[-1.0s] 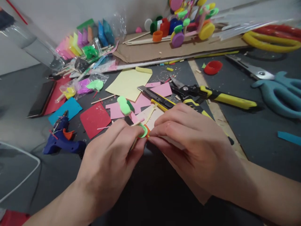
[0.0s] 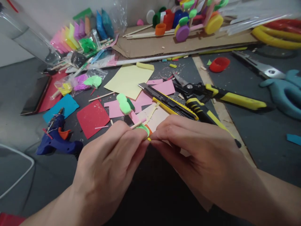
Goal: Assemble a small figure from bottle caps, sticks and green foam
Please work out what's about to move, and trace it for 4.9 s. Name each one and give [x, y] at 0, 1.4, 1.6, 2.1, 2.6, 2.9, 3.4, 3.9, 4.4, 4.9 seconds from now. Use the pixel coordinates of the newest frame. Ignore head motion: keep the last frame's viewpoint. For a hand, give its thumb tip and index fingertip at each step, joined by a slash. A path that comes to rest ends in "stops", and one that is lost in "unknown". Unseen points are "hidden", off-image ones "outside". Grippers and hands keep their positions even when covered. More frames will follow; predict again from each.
small piece of yellow clay: [149, 139] hidden hidden [169, 172] [172, 176] [174, 178] [177, 184] [172, 178] [171, 185] [187, 184]
left hand: [138, 138]/[146, 140] [153, 169]/[169, 168] [148, 165]/[166, 166] [151, 158]/[165, 167] unknown
right hand: [155, 140]/[155, 149] [169, 162]/[172, 175] [168, 158]/[170, 175] [172, 167]/[174, 172] unknown

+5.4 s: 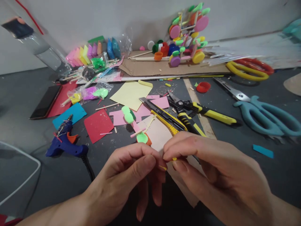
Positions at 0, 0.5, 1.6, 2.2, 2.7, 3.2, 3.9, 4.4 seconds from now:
small piece of yellow clay: [174, 159] [169, 156] [165, 170] [166, 165] hidden hidden [172, 168] hidden
left hand: [154, 154]/[165, 168] [163, 166]/[158, 173] [158, 162]/[158, 171] [160, 165]/[162, 169] [167, 177]/[157, 173] [168, 175]/[166, 176] [168, 173]/[159, 172] [166, 170]/[170, 176]
right hand: [177, 157]/[169, 164] [172, 155]/[165, 163] [168, 168]/[161, 173] [165, 161]/[166, 168] [164, 165]/[169, 173] [165, 168]/[174, 176] [164, 167]/[172, 174] [171, 169]/[162, 170]

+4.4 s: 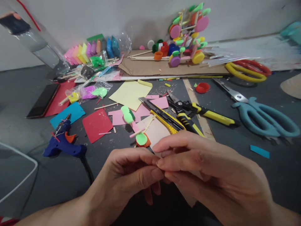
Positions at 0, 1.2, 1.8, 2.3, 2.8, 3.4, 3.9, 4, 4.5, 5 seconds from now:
small piece of yellow clay: hidden [160, 167] [154, 161] [148, 156] stops
left hand: [166, 171]/[170, 177] [159, 165]/[162, 168] [162, 169]/[161, 164] [131, 146]/[132, 145] [128, 134]/[132, 137] [136, 147]/[144, 142] [138, 147]/[145, 141] [138, 146]/[145, 142] [136, 146]/[144, 143] [137, 144]/[142, 141]
right hand: [170, 170]/[162, 171] [165, 168]/[150, 154] [170, 170]/[160, 170] [168, 152]/[161, 154] [163, 149]/[157, 153] [156, 146]/[152, 150] [151, 144]/[150, 147] [149, 143]/[149, 146] stops

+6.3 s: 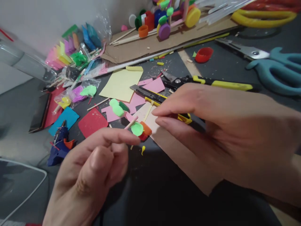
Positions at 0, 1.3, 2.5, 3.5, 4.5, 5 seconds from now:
bottle cap and stick figure with green foam: [130, 119] [130, 119] [130, 119] [130, 119] [121, 119] [120, 119]
right hand: [163, 117]/[157, 124] [145, 172]/[153, 175] [161, 166]/[159, 178] [160, 152]/[165, 164] [150, 122]/[145, 131] [144, 127]/[140, 133]

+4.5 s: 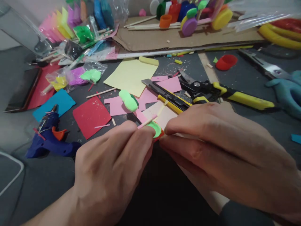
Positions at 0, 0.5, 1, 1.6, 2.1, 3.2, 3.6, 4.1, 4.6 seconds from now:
bottle cap and stick figure with green foam: [142, 117] [139, 115] [137, 116] [135, 116] [140, 116] [149, 115] stops
left hand: [144, 139]/[150, 141] [147, 143]/[154, 141] [146, 142]/[151, 145] [143, 144]/[150, 146] [149, 135]/[151, 132] [148, 135]/[148, 150] [147, 136]/[150, 146] [148, 134]/[151, 144] [147, 134]/[149, 146]
right hand: [179, 127]/[168, 136] [169, 131]/[162, 138] [168, 134]/[161, 138] [167, 126]/[162, 132] [166, 135]/[165, 127] [165, 132]/[164, 131] [164, 133]/[162, 130] [167, 132]/[162, 131] [165, 132]/[163, 136]

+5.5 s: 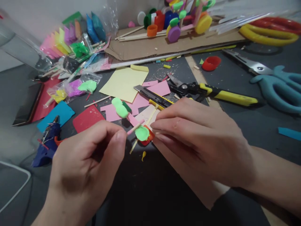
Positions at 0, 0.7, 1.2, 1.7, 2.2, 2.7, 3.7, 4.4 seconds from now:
bottle cap and stick figure with green foam: [134, 121] [133, 122] [134, 134] [137, 137] [139, 136] stops
left hand: [116, 135]/[124, 137] [127, 139]/[126, 149] [132, 141]/[136, 123] [139, 138]/[143, 122] [135, 141]/[148, 122] [133, 141]/[148, 123] [137, 141]/[144, 124] [135, 139]/[145, 127]
right hand: [157, 135]/[152, 131] [140, 145]/[151, 131] [160, 134]/[155, 133] [162, 138]/[158, 131] [158, 138]/[156, 130] [154, 139]/[152, 141] [156, 140]/[148, 130] [157, 137]/[150, 133]

